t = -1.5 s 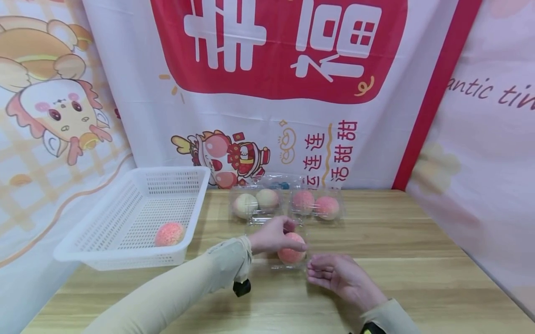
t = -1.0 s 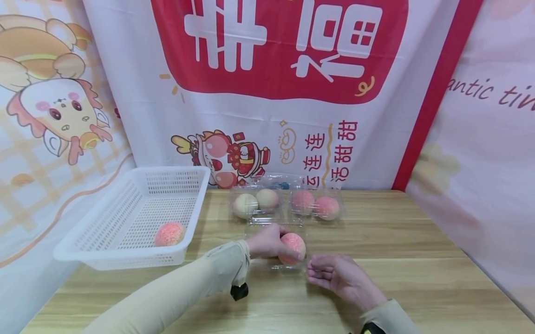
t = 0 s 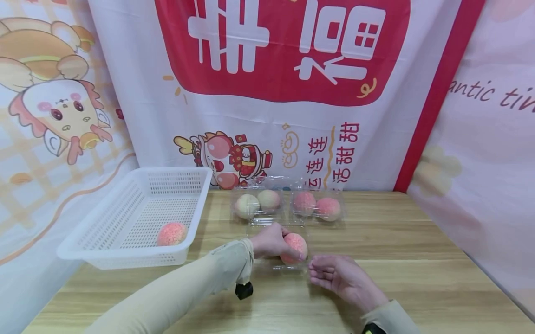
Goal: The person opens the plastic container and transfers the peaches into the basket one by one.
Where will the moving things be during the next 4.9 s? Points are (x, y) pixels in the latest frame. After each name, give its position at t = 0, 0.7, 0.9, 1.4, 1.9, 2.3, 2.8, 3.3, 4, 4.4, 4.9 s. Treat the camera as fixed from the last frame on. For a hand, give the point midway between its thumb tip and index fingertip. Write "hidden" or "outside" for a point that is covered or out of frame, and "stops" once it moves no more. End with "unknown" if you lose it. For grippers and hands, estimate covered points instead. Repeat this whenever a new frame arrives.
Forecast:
pink peach: (293, 248) (296, 249) (295, 249) (295, 249) (294, 245) (292, 235) (275, 197) (223, 177) (157, 189) (151, 210) (142, 226)
left hand: (294, 253) (297, 254) (297, 255) (296, 254) (294, 251) (292, 238) (278, 201) (226, 178) (162, 190) (159, 207) (150, 219)

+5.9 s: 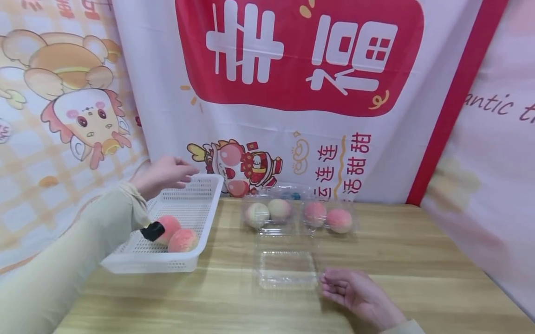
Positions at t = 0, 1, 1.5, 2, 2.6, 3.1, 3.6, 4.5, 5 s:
clear plastic clamshell container: (287, 252) (287, 252) (283, 261) (289, 259) (310, 241) (341, 222) (368, 215) (396, 229) (394, 237)
left hand: (196, 172) (248, 227) (244, 241) (253, 236) (276, 221) (312, 195) (344, 192) (380, 219) (384, 239)
right hand: (320, 272) (327, 249) (316, 249) (318, 259) (340, 240) (370, 218) (390, 211) (422, 218) unknown

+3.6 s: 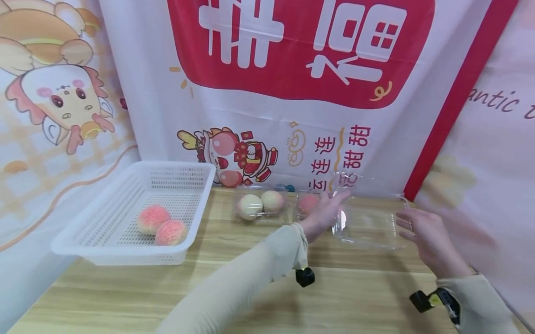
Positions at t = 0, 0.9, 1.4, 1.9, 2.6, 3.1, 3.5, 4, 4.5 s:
clear plastic clamshell container: (369, 215) (395, 228) (392, 237) (391, 237) stops
clear plastic clamshell container: (311, 206) (311, 206) (311, 206) (311, 206) (311, 206) (311, 206) (319, 210) (324, 209) (325, 209)
left hand: (344, 188) (378, 218) (381, 238) (373, 236) (304, 197) (292, 193) (299, 192) (311, 195) (307, 202)
right hand: (390, 210) (420, 217) unknown

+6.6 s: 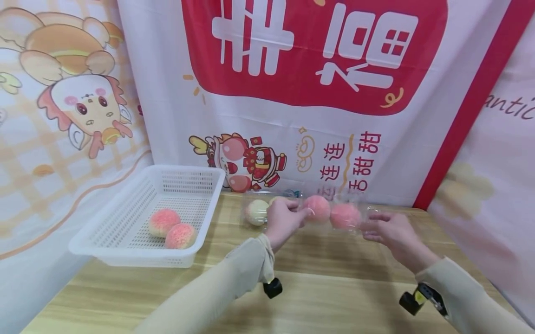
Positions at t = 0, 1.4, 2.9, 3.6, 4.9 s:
clear plastic clamshell container: (333, 212) (284, 262) (278, 267) stops
pink peach: (317, 209) (267, 261) (261, 267) stops
pink peach: (345, 217) (302, 267) (293, 273) stops
left hand: (304, 207) (247, 259) (241, 265) stops
right hand: (359, 220) (314, 263) (312, 277) (314, 275) (314, 273)

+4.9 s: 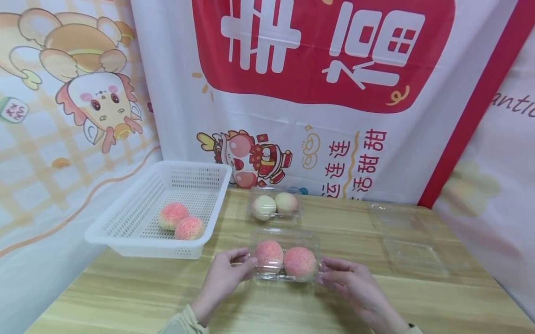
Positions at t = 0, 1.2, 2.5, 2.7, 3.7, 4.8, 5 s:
left hand: (249, 255) (251, 259) (263, 253) (273, 259) (279, 261) (283, 257) (283, 257)

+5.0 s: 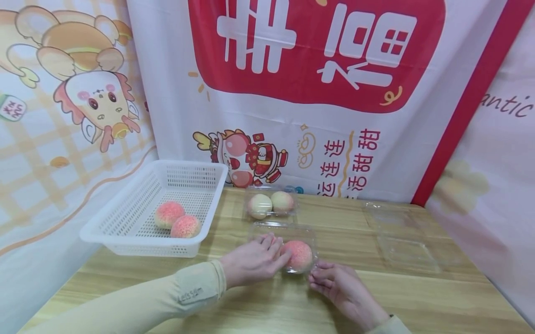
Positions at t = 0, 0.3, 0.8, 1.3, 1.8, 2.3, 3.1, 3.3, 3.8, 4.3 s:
clear plastic clamshell container: (283, 250) (285, 251) (284, 249) (284, 249) (284, 249) (283, 249) (286, 246) (287, 242) stops
left hand: (279, 255) (280, 254) (280, 254) (281, 253) (279, 251) (279, 251) (280, 224) (284, 211) (288, 201) (288, 211)

